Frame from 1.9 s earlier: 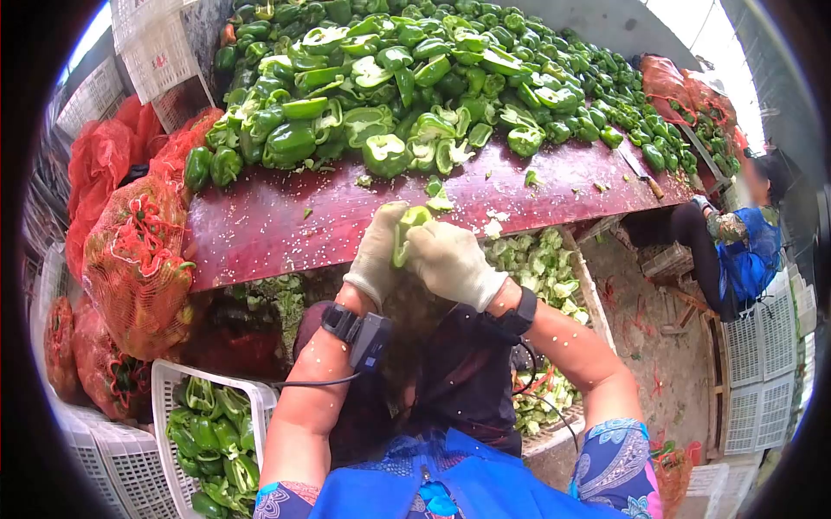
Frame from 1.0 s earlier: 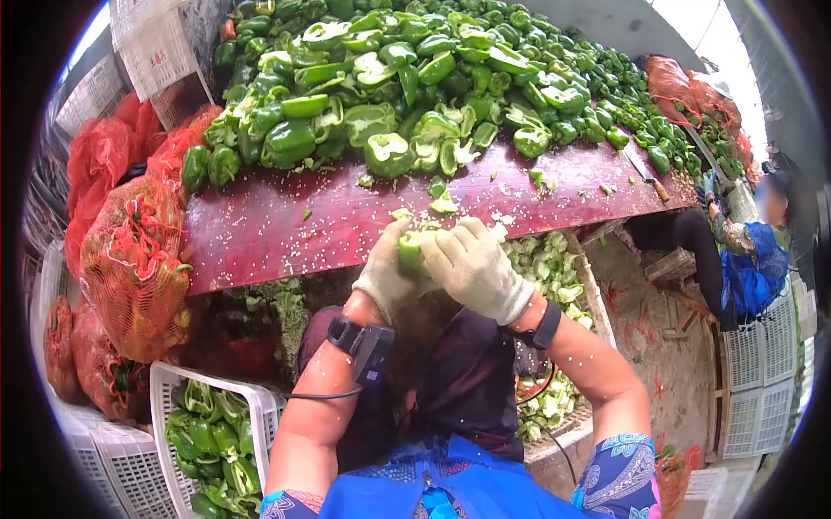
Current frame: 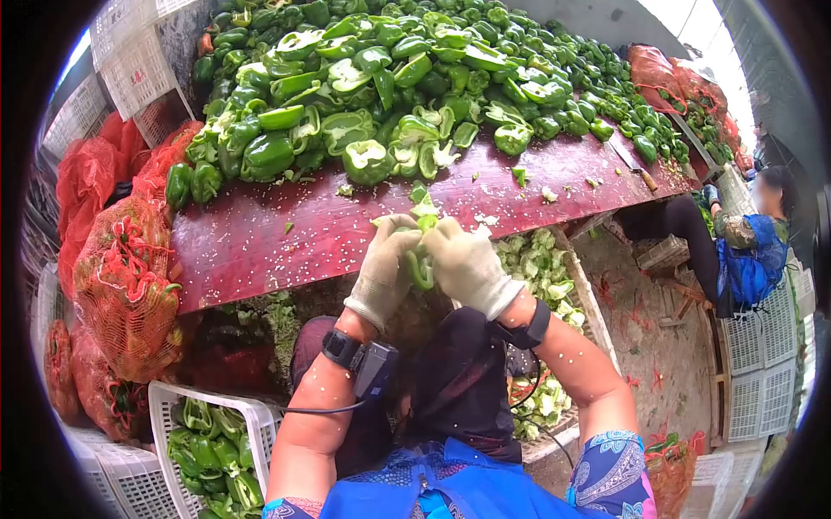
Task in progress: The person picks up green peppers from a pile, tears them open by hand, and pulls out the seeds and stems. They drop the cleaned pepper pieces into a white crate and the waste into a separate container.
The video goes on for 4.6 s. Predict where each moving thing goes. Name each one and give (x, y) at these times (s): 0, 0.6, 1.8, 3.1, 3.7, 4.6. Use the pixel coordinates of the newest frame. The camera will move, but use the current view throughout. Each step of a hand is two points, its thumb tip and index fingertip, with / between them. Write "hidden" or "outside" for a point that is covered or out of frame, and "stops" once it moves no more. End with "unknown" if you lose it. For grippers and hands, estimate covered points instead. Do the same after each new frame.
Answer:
green pepper piece: (419, 259) (464, 259) hidden hidden hidden hidden
wide green pepper half: (366, 161) (366, 161) (390, 217) (421, 232) (437, 231) (426, 226)
left hand: (415, 240)/(417, 227) (454, 285)/(467, 265) (385, 192)/(396, 192) (421, 221)/(426, 194) (428, 240)/(434, 211) (416, 229)/(417, 187)
right hand: (437, 258)/(430, 244) (471, 260)/(471, 214) (405, 235)/(397, 212) (416, 257)/(414, 231) (460, 208)/(445, 204) (509, 220)/(527, 203)

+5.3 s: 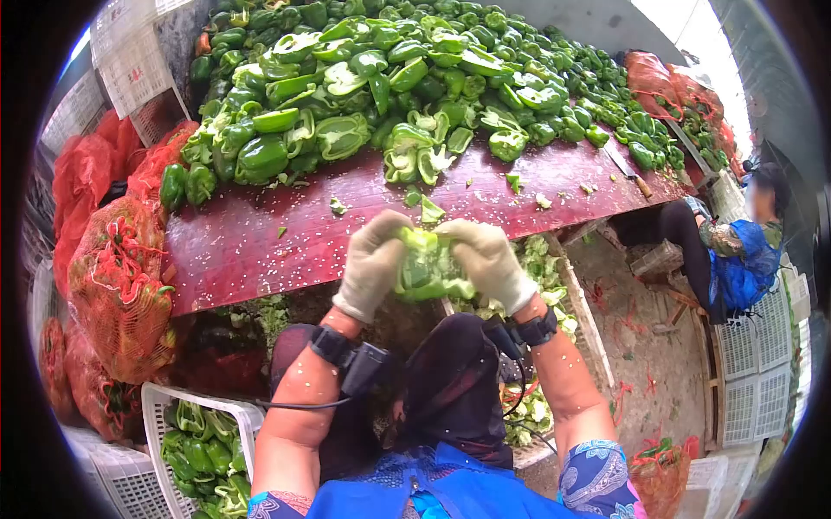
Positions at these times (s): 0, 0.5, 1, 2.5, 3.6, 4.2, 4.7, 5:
wide green pepper half: (427, 266) (445, 224) hidden (170, 421) hidden hidden hidden hidden
green pepper half with core: (401, 163) (401, 163) (401, 163) (401, 163) (437, 234) (357, 217) (350, 223) (343, 237)
small green pepper shard: (431, 211) (431, 211) (431, 211) (431, 211) (431, 211) (431, 211) (402, 189) (344, 269)
left hand: (400, 244)/(414, 230) (442, 235)/(444, 219) (405, 246)/(416, 233) (169, 425)/(162, 396) (429, 218)/(452, 217) (327, 177)/(349, 184) (317, 190)/(347, 198) (334, 209)/(337, 206)
right hand: (458, 248)/(434, 232) (460, 232)/(457, 220) (447, 255)/(450, 255) (422, 178)/(429, 162) (446, 287)/(424, 279) (468, 150)/(466, 147) (416, 219)/(395, 206) (402, 213)/(395, 200)

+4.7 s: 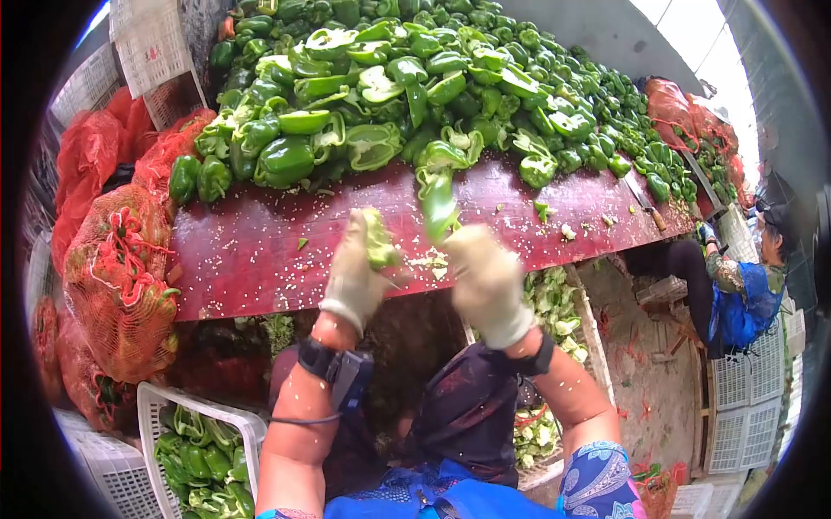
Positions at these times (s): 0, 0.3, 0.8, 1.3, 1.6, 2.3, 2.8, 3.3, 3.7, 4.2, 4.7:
green pepper half with core: (377, 240) (368, 254) (390, 267) (417, 271) (404, 212) hidden hidden hidden hidden hidden hidden
small green pepper shard: (440, 214) (368, 288) (384, 306) (424, 307) hidden hidden hidden hidden hidden hidden hidden
blocky green pepper half: (538, 170) (538, 170) (538, 170) (538, 170) (538, 170) (538, 170) (538, 170) (538, 170) (520, 169) (425, 219) (425, 219)
small hollow green pepper piece: (434, 185) (434, 185) (434, 185) (434, 185) (434, 185) (434, 185) (434, 185) (434, 185) (427, 197) (351, 227) (351, 227)
bunch of cut green peppers: hidden hidden hidden hidden hidden hidden hidden (495, 68) (495, 68) (495, 68) (474, 69)
left hand: (353, 209)/(383, 220) (370, 231)/(372, 226) (397, 236)/(400, 236) (406, 246)/(404, 246) (385, 232)/(370, 227) (235, 476)/(206, 461) (213, 407)/(194, 383) (426, 287)/(432, 247) (477, 164)/(483, 146) (388, 192)/(393, 180) (474, 98)/(489, 65)
right hand: (463, 255)/(445, 241) (441, 241)/(434, 227) (537, 202)/(536, 195) (436, 217)/(437, 208) (442, 220)/(437, 212) (329, 286)/(327, 263) (452, 278)/(454, 254) (557, 225)/(567, 224) (508, 146)/(527, 140) (544, 130)/(548, 114) (494, 170)/(499, 155)

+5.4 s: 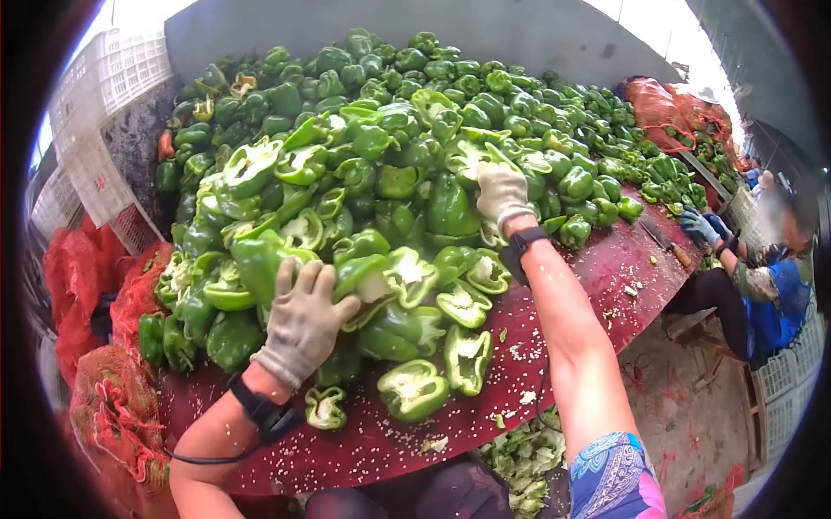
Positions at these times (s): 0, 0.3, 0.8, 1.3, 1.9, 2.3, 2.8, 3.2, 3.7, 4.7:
large green pepper half: hidden hidden (403, 476) (468, 474) (463, 484) (476, 486) (479, 501) (465, 505) (468, 508) (446, 501)
bunch of cut green peppers: (344, 272) (331, 308) (301, 319) stops
left hand: (339, 312)/(348, 303) (304, 358)/(324, 347) (363, 464)/(398, 424) (437, 480)/(458, 458) (443, 468)/(469, 453) (479, 516)/(485, 471) outside/(475, 502) outside (444, 496)/(433, 495) (356, 452)/(413, 451)
right hand: (487, 187)/(481, 177) (453, 271)/(442, 250) (439, 509)/(403, 478) (450, 507)/(463, 490) (483, 503)/(473, 498) (500, 486)/(501, 480) outside outside (585, 435)/(596, 389) outside

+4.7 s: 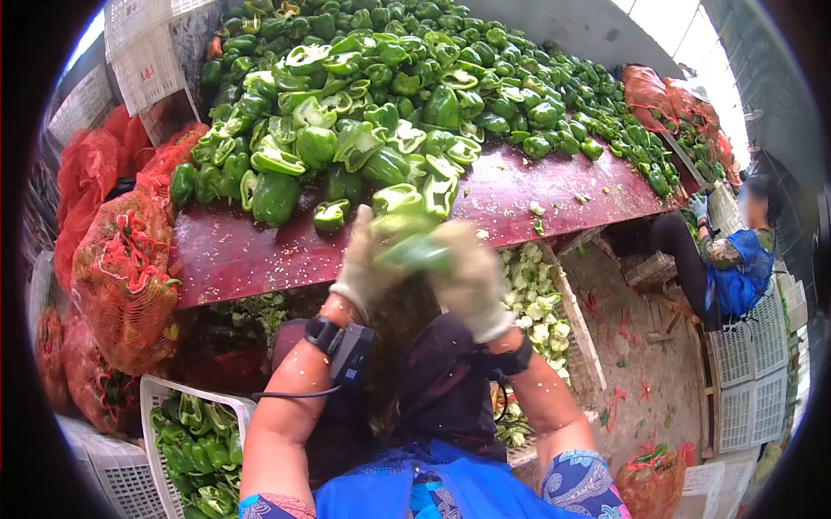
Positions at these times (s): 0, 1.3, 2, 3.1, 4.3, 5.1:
long green pepper half: (440, 196) (443, 204) (410, 247) (277, 211) (335, 296) (384, 303)
short green pepper half: hidden (444, 168) (444, 168) (444, 168) (371, 244) (402, 237)
left hand: (355, 211)/(394, 222) (386, 283)/(356, 215) (412, 213)/(421, 209) (275, 205)/(264, 186) (346, 230)/(365, 226) (399, 266)/(405, 248)
right hand: (432, 250)/(441, 237) (452, 205)/(453, 226) (410, 270)/(415, 259) (408, 247)/(405, 239) (380, 269)/(368, 237) (508, 203)/(503, 202)

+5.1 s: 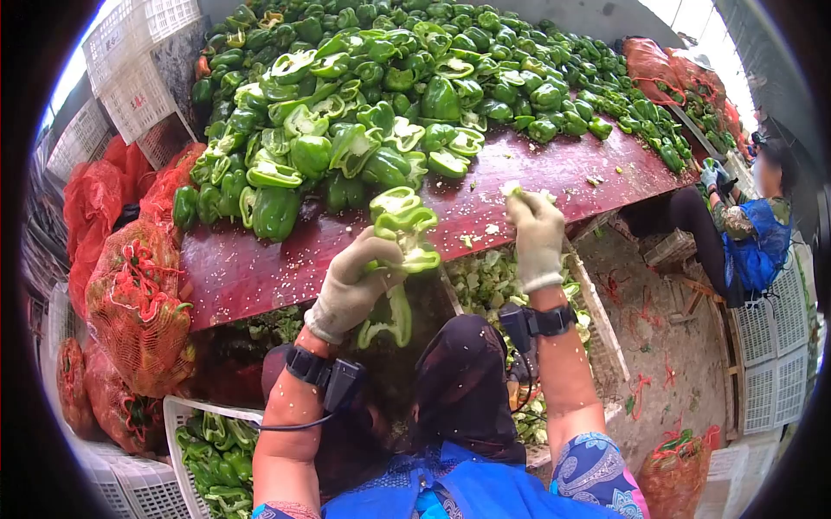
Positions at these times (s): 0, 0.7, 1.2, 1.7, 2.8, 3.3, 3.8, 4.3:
long green pepper half: (387, 318) (406, 336) hidden hidden (369, 322) (394, 333) (401, 349) (394, 348)
short green pepper half: (408, 240) (429, 267) (428, 257) (433, 273) (424, 259) (434, 271) (425, 283) (425, 282)
left hand: (400, 278)/(404, 259) (415, 304)/(434, 296) (425, 292)/(437, 284) (432, 305)/(448, 297) (398, 251)/(432, 269) (413, 257)/(434, 266) (427, 288)/(419, 263) (412, 314)/(412, 313)
right hand: (514, 198)/(509, 197) (446, 292)/(445, 280) (446, 280)/(451, 261) (445, 276)/(440, 272) (456, 259)/(441, 225) (442, 262)/(438, 251) (481, 256)/(493, 245) (492, 280)/(489, 260)

